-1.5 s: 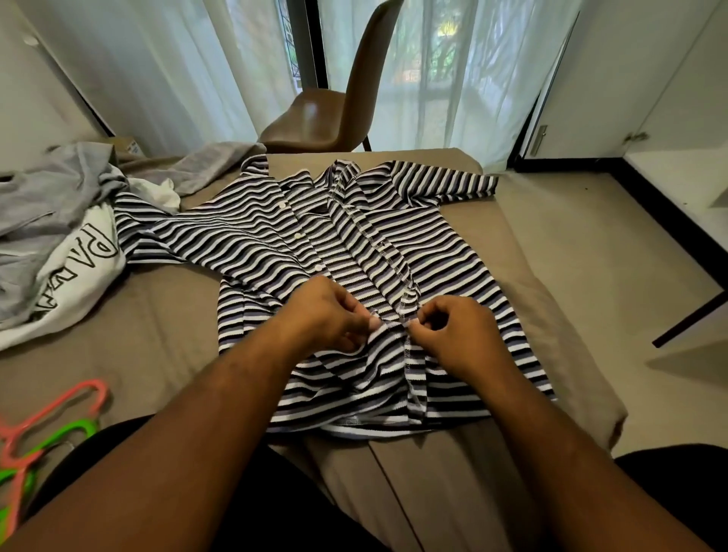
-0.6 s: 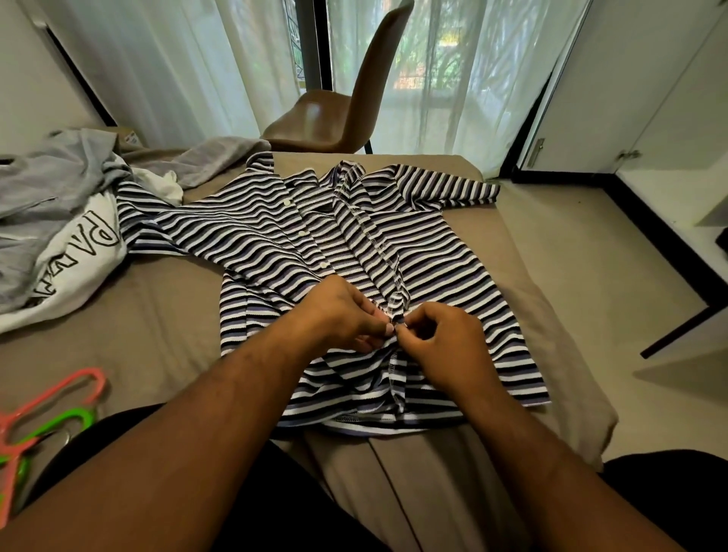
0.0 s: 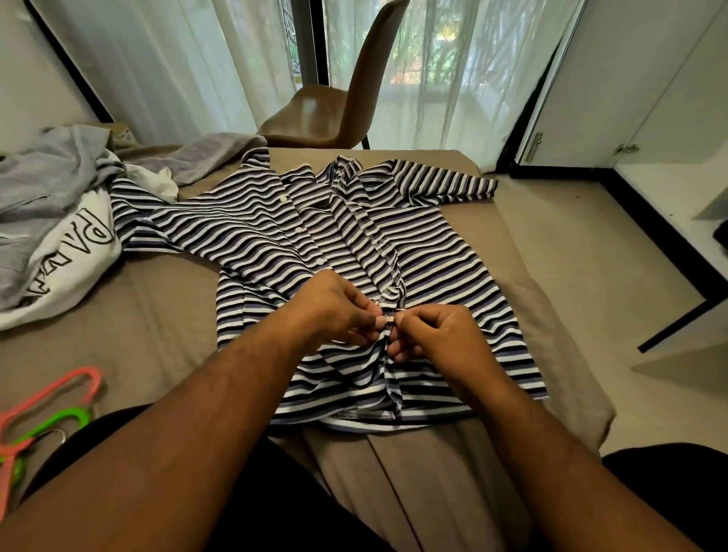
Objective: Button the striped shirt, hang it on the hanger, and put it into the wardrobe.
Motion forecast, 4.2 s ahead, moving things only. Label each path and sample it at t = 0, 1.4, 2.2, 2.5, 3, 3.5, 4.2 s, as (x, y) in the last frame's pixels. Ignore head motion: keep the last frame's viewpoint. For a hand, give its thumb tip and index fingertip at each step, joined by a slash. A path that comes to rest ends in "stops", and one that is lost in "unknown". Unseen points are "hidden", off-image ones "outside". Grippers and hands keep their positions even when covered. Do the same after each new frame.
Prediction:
left hand: (381, 324)/(377, 321) (373, 360)/(373, 365) (356, 325)/(350, 328) (357, 314)/(351, 321) (357, 314)/(356, 316) (356, 314)/(358, 318) (367, 306)/(360, 307)
right hand: (400, 318)/(392, 331) (396, 353)/(390, 363) (369, 315)/(370, 319) (376, 301)/(374, 306) (370, 306)/(367, 306) (369, 311)/(367, 308) (372, 305)/(373, 310)

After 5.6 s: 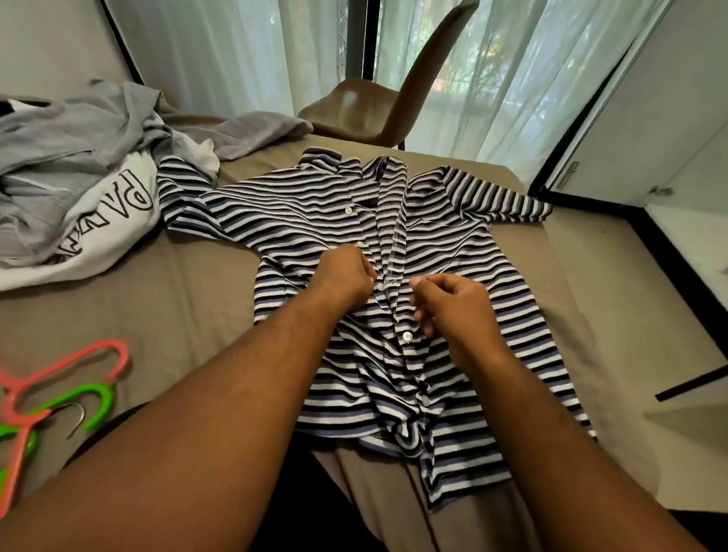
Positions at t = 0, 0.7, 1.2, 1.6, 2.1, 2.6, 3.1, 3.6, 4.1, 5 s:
striped button-up shirt: (392, 302) (389, 302) (388, 304) (388, 304) (388, 304) (388, 311) (387, 309) (388, 317) (373, 301) (374, 301)
left hand: (367, 280)/(375, 283) (387, 275)/(385, 276) (386, 277)/(385, 280) (385, 270)/(386, 279) (390, 279)/(387, 277) (394, 286)/(390, 285) (385, 284)/(385, 280) (388, 300)/(386, 299) (359, 260)/(360, 257) (372, 257)/(369, 254)
right hand: (416, 282)/(413, 291) (392, 281)/(397, 281) (391, 281)/(393, 278) (394, 281)/(395, 281) (394, 281)/(396, 281) (402, 284)/(400, 286) (391, 287)/(394, 285) (402, 293)/(398, 302) (371, 248)/(378, 268) (383, 258)/(384, 257)

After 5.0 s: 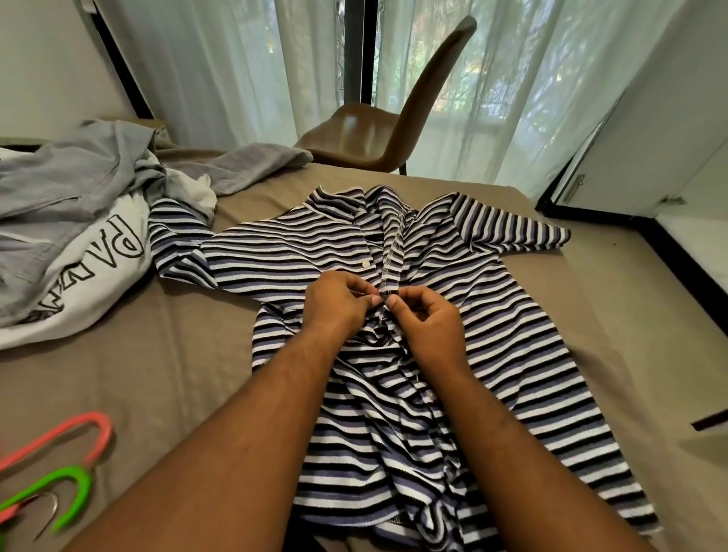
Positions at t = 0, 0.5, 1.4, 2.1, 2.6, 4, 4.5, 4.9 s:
striped button-up shirt: (384, 347) (383, 351) (382, 351) (385, 354) (396, 384) (397, 366) stops
left hand: (380, 297)/(377, 295) (379, 296)/(377, 295) (378, 297)/(376, 297) (373, 296)/(359, 272) (383, 354)/(383, 352) (388, 292)/(382, 299) (382, 284)/(385, 289) (378, 286)/(380, 290)
right hand: (392, 298)/(394, 297) (384, 303)/(387, 300) (379, 306)/(384, 307) (389, 299)/(386, 303) (394, 358)/(395, 365) (403, 293)/(406, 290) (390, 286)/(390, 282) (393, 288)/(390, 285)

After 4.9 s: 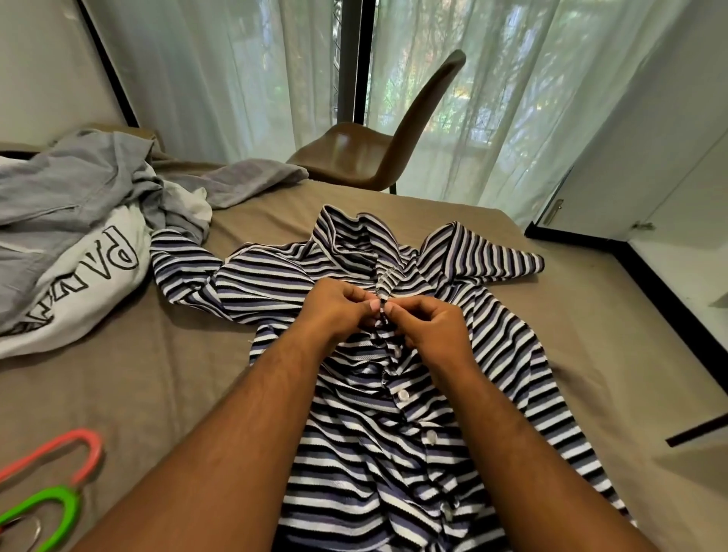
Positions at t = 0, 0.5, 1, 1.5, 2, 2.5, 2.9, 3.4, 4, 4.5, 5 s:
striped button-up shirt: (392, 381) (391, 382) (388, 383) (391, 386) (392, 384) (387, 391) (353, 461) (353, 461) (353, 461) (353, 461) (393, 384)
red plastic hanger: (14, 469) (14, 469) (14, 469) (14, 469) (14, 469) (14, 469) (14, 469) outside hidden (462, 274) (504, 243)
left hand: (374, 303)/(376, 308) (383, 296)/(381, 299) (386, 303)/(389, 299) (387, 300)/(388, 289) (371, 304)/(372, 308) (369, 316)/(365, 324) (234, 297)/(235, 302) (3, 479)/(14, 460) (230, 153)/(233, 130) (468, 223)/(472, 200) (378, 259)/(353, 250)
right hand: (389, 306)/(386, 303) (387, 302)/(389, 305) (394, 308)/(396, 314) (401, 301)/(396, 307) (394, 306)/(388, 325) (388, 311)/(383, 325) (334, 329)/(325, 320) (202, 376)/(180, 380) (223, 290)/(242, 252) (459, 254)/(445, 246) (516, 250)/(502, 239)

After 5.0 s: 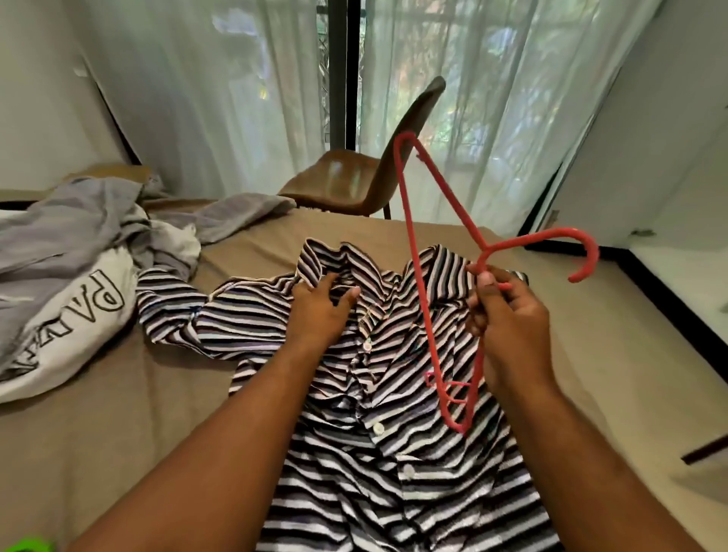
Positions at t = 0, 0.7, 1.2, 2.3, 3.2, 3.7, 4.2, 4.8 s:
striped button-up shirt: (375, 415) (359, 433) (314, 431) (333, 423) (353, 451) (369, 420) (387, 407) (386, 395)
red plastic hanger: (455, 279) (487, 166) (358, 212) (360, 234) (362, 273) (354, 276) (365, 293) (365, 293)
left hand: (357, 288)/(335, 279) (294, 294)/(312, 271) (261, 244)/(286, 201) (184, 182)/(208, 181) (273, 240)/(319, 210) (322, 261)/(291, 208) (314, 262)/(303, 263) (319, 253)/(309, 254)
right hand: (484, 277)/(471, 267) (491, 220)/(472, 236) (398, 212)/(383, 252) (378, 238)/(381, 244) (360, 275)/(370, 273) (348, 269)/(351, 277) (455, 291)/(456, 283) (406, 285)/(413, 288)

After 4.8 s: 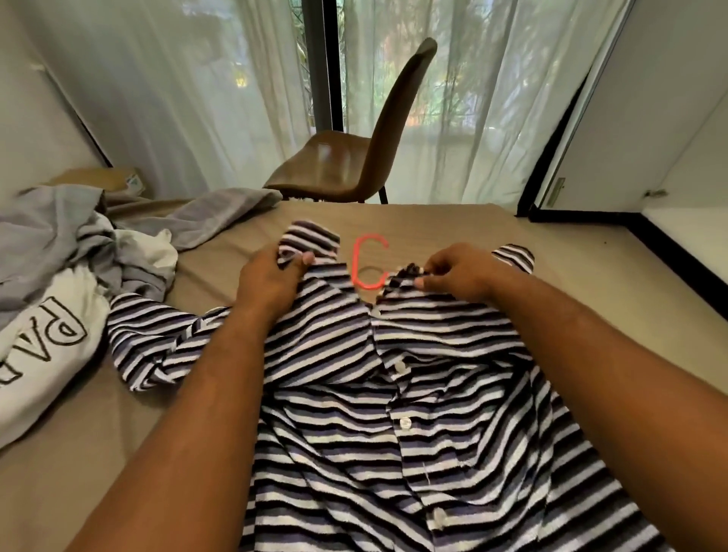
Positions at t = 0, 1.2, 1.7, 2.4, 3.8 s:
striped button-up shirt: (404, 415) (425, 438) (436, 486) (435, 487) hidden
red plastic hanger: (369, 289) (452, 266) (431, 254) (434, 206) hidden
left hand: (311, 253)/(300, 254) (353, 226)/(333, 152) (316, 245)/(278, 164) (335, 211)/(282, 122) unknown
right hand: (415, 282)/(424, 283) (510, 174)/(481, 222) (606, 143)/(581, 149) (485, 172)/(474, 159) unknown

